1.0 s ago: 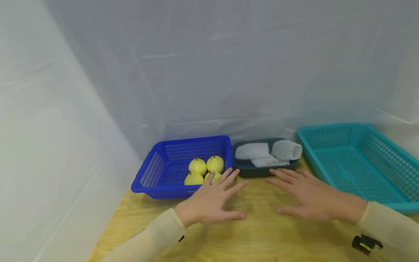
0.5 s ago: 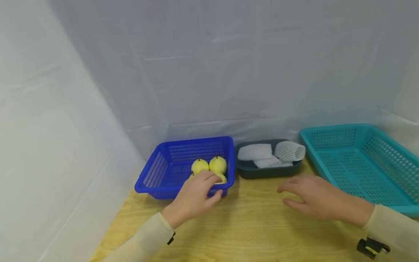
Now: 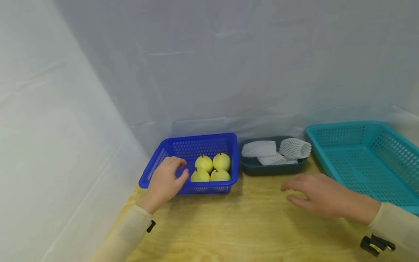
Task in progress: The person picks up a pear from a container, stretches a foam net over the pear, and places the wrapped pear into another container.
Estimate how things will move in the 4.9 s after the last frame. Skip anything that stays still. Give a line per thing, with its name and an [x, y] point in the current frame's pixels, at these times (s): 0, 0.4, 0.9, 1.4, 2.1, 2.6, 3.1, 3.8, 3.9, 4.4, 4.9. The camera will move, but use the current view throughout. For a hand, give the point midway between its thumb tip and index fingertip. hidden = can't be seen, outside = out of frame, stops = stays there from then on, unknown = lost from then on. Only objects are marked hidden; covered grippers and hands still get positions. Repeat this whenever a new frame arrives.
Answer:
left hand: [183, 167] [158, 163] [144, 165] [145, 168] [144, 175] stops
right hand: [276, 193] [275, 193] [276, 193] [275, 193] [249, 183] [222, 172] [211, 171] [209, 174] stops

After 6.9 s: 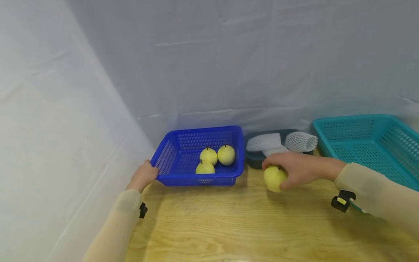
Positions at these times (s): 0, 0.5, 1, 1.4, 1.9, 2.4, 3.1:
yellow pear: [276, 178] [278, 187] stops
left hand: [149, 166] [149, 165] [150, 165] [151, 166] [153, 158] [184, 153] [217, 163]
right hand: [264, 177] [267, 184] [266, 186] [266, 185] [270, 182] [279, 172] [291, 146]

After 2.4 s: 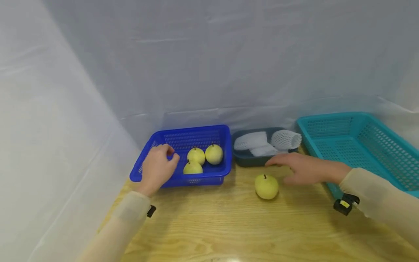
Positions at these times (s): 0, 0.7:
left hand: [171, 154] [205, 163]
right hand: [266, 170] [277, 144]

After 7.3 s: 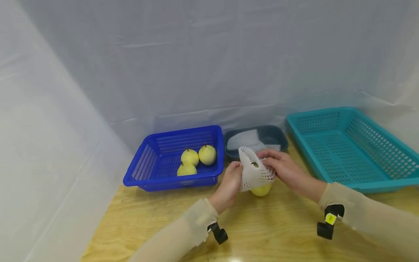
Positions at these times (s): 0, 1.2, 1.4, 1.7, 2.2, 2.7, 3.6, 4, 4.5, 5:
yellow pear: [261, 188] [261, 188] [261, 188] [261, 188] [261, 188] [261, 188] [261, 185] [261, 183] [258, 177] [257, 178]
white foam net sleeve: [255, 171] [259, 176] [259, 178] [259, 178] [260, 179] [260, 180] [260, 181] [260, 180] [257, 175] [256, 176]
left hand: [238, 165] [241, 171] [241, 171] [240, 171] [236, 178] [239, 169] [251, 179] [250, 181] [248, 176] [250, 179]
right hand: [252, 159] [258, 169] [259, 170] [261, 172] [264, 175] [265, 173] [257, 178] stops

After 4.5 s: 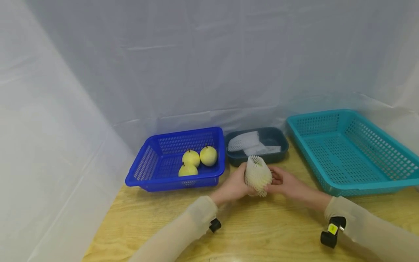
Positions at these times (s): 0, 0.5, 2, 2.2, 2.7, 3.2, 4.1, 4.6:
left hand: [248, 177] [251, 179] [248, 167] [248, 167] [249, 170] [253, 172] [245, 166] [247, 169]
right hand: [256, 175] [256, 176] [255, 166] [256, 165] [256, 166] [254, 169] [258, 164] [257, 166]

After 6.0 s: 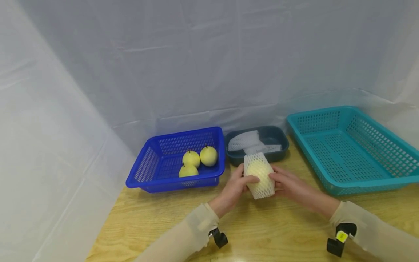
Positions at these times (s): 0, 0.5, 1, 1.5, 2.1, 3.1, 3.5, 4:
left hand: [250, 169] [250, 170] [253, 173] [254, 177] [254, 174] [252, 174] [251, 175] [255, 175]

